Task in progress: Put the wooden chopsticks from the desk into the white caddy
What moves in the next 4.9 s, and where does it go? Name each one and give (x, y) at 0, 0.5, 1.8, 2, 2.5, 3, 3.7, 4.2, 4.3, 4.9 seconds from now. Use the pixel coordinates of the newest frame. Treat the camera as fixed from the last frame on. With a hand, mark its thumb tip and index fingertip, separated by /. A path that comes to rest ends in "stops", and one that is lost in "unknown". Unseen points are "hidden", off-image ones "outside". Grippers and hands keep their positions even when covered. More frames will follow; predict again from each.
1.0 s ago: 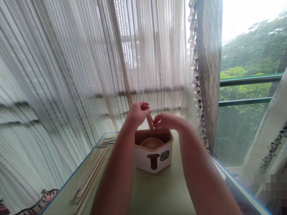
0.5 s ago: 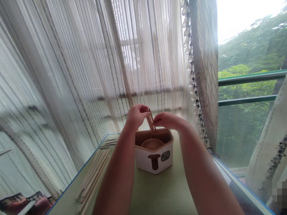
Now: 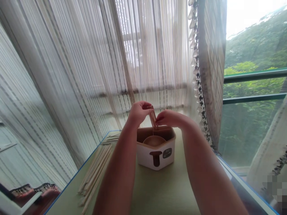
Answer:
brown wooden chopstick: hidden hidden (106, 164) (108, 167) (109, 160) (94, 147) (122, 158) (146, 168) (159, 183) (163, 123)
left hand: (155, 110)/(152, 106) (145, 104)/(138, 93) (104, 186)/(110, 178) (105, 185)/(111, 178) (98, 183)/(104, 174) (93, 178)/(98, 169) (119, 181)/(121, 174) (135, 181)/(139, 159) (149, 182)/(154, 167) (163, 106)/(162, 104)
right hand: (157, 125)/(157, 126) (164, 115)/(162, 113) (135, 179)/(133, 180) (136, 180)/(133, 182) (132, 184)/(132, 183) (121, 179)/(123, 177) (111, 168)/(113, 162) (155, 186)/(147, 176) (157, 189)/(149, 178) (178, 150)/(173, 149)

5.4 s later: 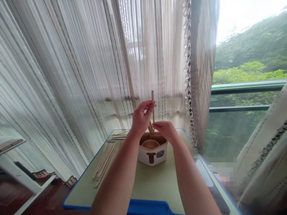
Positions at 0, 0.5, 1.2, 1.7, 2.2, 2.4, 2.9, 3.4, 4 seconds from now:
bunch of brown wooden chopsticks: (151, 128) (151, 128) (151, 128) (150, 126) (151, 125) (151, 125) (155, 124) (153, 124) (151, 124)
brown wooden chopstick: (153, 109) (146, 111) (149, 119) (151, 125) hidden hidden hidden hidden hidden
left hand: (154, 106)/(154, 102) (146, 110)/(145, 106) (148, 115)/(148, 113) (149, 120)/(148, 115) (149, 124)/(148, 121) (152, 124)/(151, 122) (156, 124)/(157, 122) (155, 125)/(154, 123) (154, 125)/(153, 122)
right hand: (153, 126)/(152, 125) (154, 128)/(152, 129) (154, 131)/(153, 131) (156, 132)/(155, 132) (155, 134)/(154, 132) (153, 130)/(153, 131) (155, 130)/(155, 131) (153, 132)/(153, 133) (152, 132)/(151, 133)

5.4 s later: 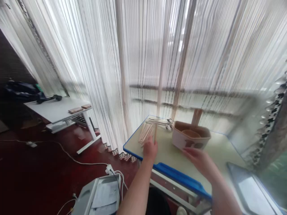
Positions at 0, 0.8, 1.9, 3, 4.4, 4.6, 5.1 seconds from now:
brown wooden chopstick: (155, 133) (158, 142) (152, 152) (198, 125) (217, 109) (205, 113) (199, 119)
left hand: (156, 140)/(153, 135) (152, 155)/(153, 154) (136, 157)/(136, 159) (189, 144)/(190, 143) (209, 116)/(208, 113) (202, 107)/(201, 106) (203, 109)/(202, 105)
right hand: (184, 150)/(182, 149) (175, 152)/(174, 148) (165, 150)/(164, 149) (246, 129)/(236, 122) (229, 101)/(225, 102) (212, 106)/(209, 107) (204, 115)/(202, 118)

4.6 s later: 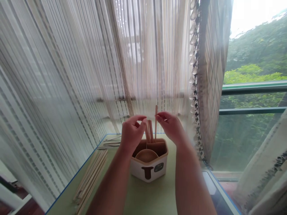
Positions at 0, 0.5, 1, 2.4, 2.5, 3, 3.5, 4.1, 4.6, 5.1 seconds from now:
brown wooden chopstick: (156, 123) (154, 130) hidden hidden hidden hidden hidden hidden hidden hidden
left hand: (146, 120)/(146, 119) (150, 122)/(149, 116) (152, 124)/(151, 120) (149, 128)/(149, 124) (148, 129)/(149, 124) (146, 128)/(147, 125) (150, 128)/(148, 124) (145, 127)/(143, 124) (145, 129)/(143, 125) (106, 151)/(107, 147)
right hand: (157, 116)/(155, 118) (154, 128)/(153, 131) (153, 129)/(152, 131) (150, 131)/(149, 131) (150, 131)/(150, 131) (151, 130)/(151, 131) (149, 131)/(149, 131) (147, 132)/(147, 132) (146, 133)/(147, 133) (134, 159)/(137, 148)

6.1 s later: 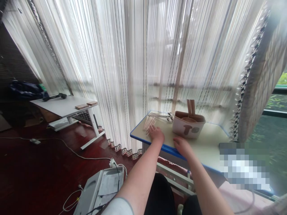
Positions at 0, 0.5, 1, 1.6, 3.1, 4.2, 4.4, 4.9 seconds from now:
pale wooden chopstick: hidden hidden (160, 131) (168, 129) (169, 116) (183, 107) (178, 108) (177, 110)
left hand: (160, 131)/(158, 128) (159, 130)/(159, 129) (159, 131)/(160, 131) (165, 129)/(166, 128) (166, 126)/(167, 127) (177, 110)/(178, 110) (178, 112)/(179, 111) (177, 111)/(176, 110)
right hand: (175, 141)/(173, 139) (175, 141)/(173, 139) (175, 140)/(174, 139) (177, 137)/(176, 135) (173, 107)/(172, 108) (186, 100)/(184, 98) (180, 104)/(178, 103) (178, 105)/(177, 103)

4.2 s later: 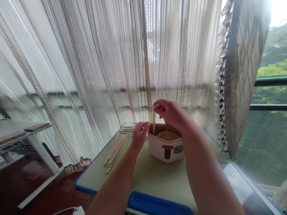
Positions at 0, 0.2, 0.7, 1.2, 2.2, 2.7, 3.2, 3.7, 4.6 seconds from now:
pale wooden chopstick: (154, 120) (149, 121) (149, 124) stops
left hand: (148, 126)/(150, 123) (150, 127)/(152, 125) (149, 126)/(149, 123) (149, 126)/(148, 124) (149, 125)/(148, 124) (148, 125)/(146, 124) (144, 125)/(144, 125) unknown
right hand: (155, 110)/(152, 108) (149, 115)/(147, 115) (149, 117)/(147, 114) (147, 118)/(145, 113) (148, 116)/(146, 112) (149, 115)/(146, 115) (149, 115)/(144, 110) (145, 115)/(139, 111) (129, 139)/(125, 140)

